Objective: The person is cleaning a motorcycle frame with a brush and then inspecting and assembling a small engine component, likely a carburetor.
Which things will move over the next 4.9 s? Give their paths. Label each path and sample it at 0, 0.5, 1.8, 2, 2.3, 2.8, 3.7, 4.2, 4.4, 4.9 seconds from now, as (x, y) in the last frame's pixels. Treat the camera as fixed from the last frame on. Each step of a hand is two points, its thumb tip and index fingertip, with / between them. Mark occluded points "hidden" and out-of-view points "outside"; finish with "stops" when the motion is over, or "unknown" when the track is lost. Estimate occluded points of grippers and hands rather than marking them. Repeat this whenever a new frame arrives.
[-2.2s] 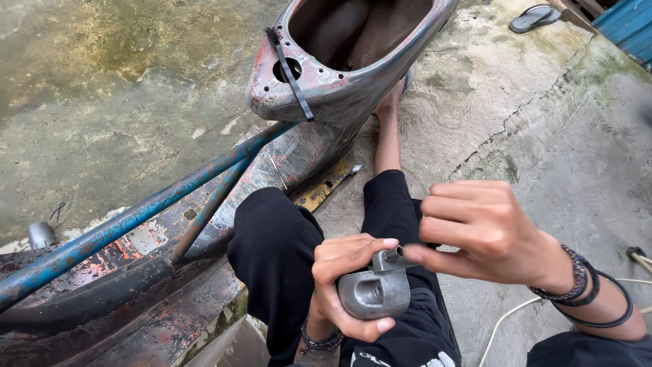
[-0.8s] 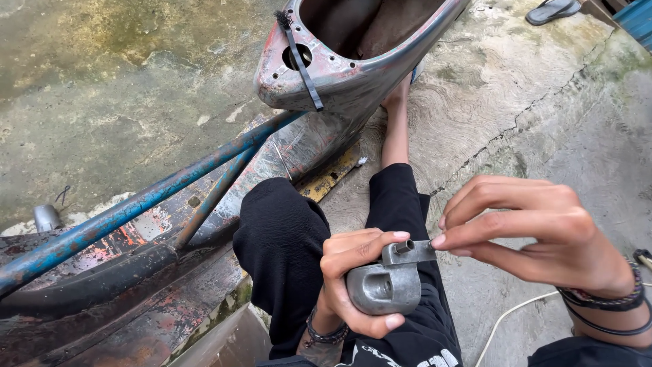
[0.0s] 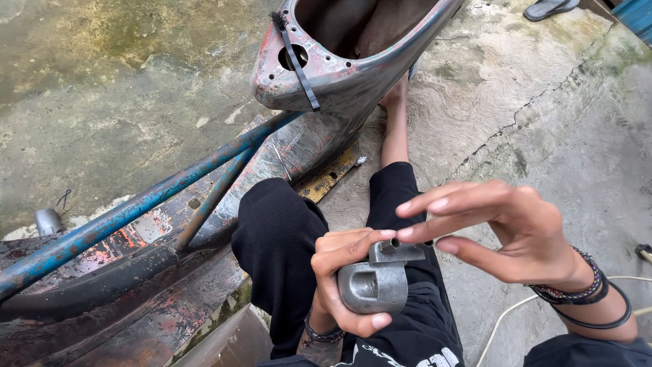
grey cast metal engine component: (376, 281) (381, 280) (376, 268) (381, 271) (379, 269) (381, 273) (383, 275) (385, 269) (391, 274) (395, 268)
left hand: (388, 313)/(395, 234) (395, 312)/(396, 235) (393, 297)/(390, 221) (397, 302)/(395, 224) (395, 300)/(395, 225) (397, 304)/(397, 228) (399, 303)/(401, 229) (400, 298)/(396, 224) (407, 304)/(404, 228) (416, 291)/(402, 224)
right hand: (438, 245)/(435, 208) (443, 250)/(431, 218) (404, 244)/(419, 223) (432, 250)/(424, 216) (411, 243)/(413, 229) (417, 251)/(425, 231) (415, 232)/(438, 232) (426, 237)/(415, 226) (422, 255)/(436, 234) (427, 236)/(427, 225)

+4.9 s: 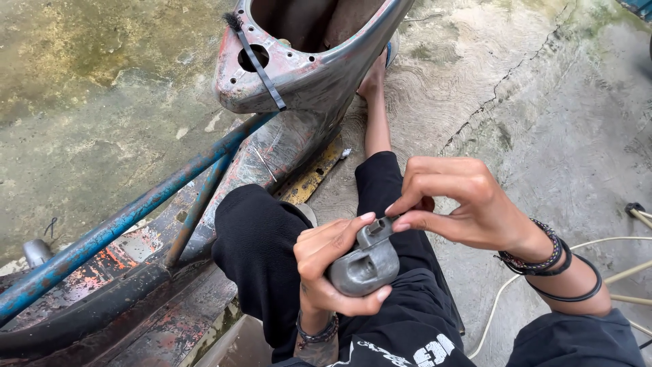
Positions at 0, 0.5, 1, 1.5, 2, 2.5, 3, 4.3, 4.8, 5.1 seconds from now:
grey cast metal engine component: (366, 263) (383, 240) (388, 256) (473, 290) (327, 284) (190, 234) (216, 187) (228, 183) (212, 185) (208, 192)
small black cleaning brush: (256, 62) (256, 62) (256, 62) (256, 62) (256, 62) (256, 62) (249, 62) (283, 142) (282, 157) (281, 149)
left hand: (390, 284)/(371, 218) (411, 245)/(382, 200) (411, 278)/(378, 208) (503, 317)/(464, 213) (359, 294)/(278, 231) (143, 235)/(172, 190) (186, 189)/(206, 159) (211, 185)/(218, 172) (214, 183)/(196, 178) (192, 197)/(192, 178)
right hand: (393, 228)/(394, 216) (397, 191)/(397, 189) (458, 234)/(448, 210) (486, 243)/(487, 242) (400, 156)/(386, 144) (290, 101)/(279, 88) (242, 73)/(240, 51) (267, 137)/(282, 131) (270, 156)/(285, 144) (261, 145)/(288, 150)

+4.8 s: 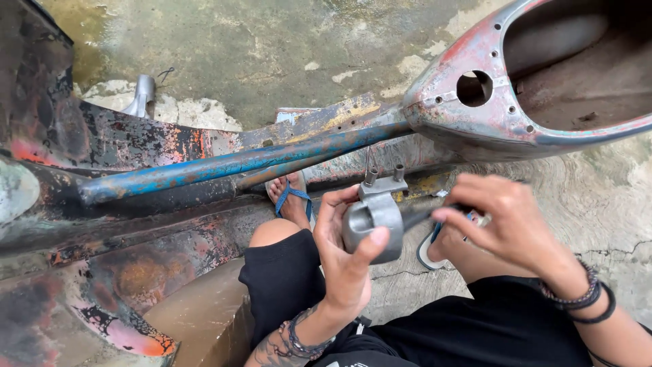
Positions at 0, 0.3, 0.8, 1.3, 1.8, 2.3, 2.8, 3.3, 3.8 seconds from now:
grey cast metal engine component: (374, 220) (364, 222) (360, 218) (351, 218) (347, 224) (351, 227) (353, 237) (354, 217) (352, 198)
small black cleaning brush: (433, 213) (451, 221) (464, 183) (408, 238) (400, 244) (405, 250) (406, 257) (442, 200) (382, 197)
left hand: (385, 230)/(357, 193) (354, 226)/(352, 189) (330, 208)/(346, 185) (337, 211)/(333, 181) (337, 223)/(332, 190) (339, 226)/(338, 191) (344, 237)/(345, 201) (341, 203)/(340, 186) (345, 194)/(316, 165)
right hand: (434, 217)/(454, 213) (455, 226)/(465, 236) (463, 202)/(463, 201) (414, 252)/(440, 261) (401, 259)/(422, 267) (411, 262)/(401, 271) (409, 267)/(420, 281) (427, 238)/(424, 225) (363, 211)/(356, 186)

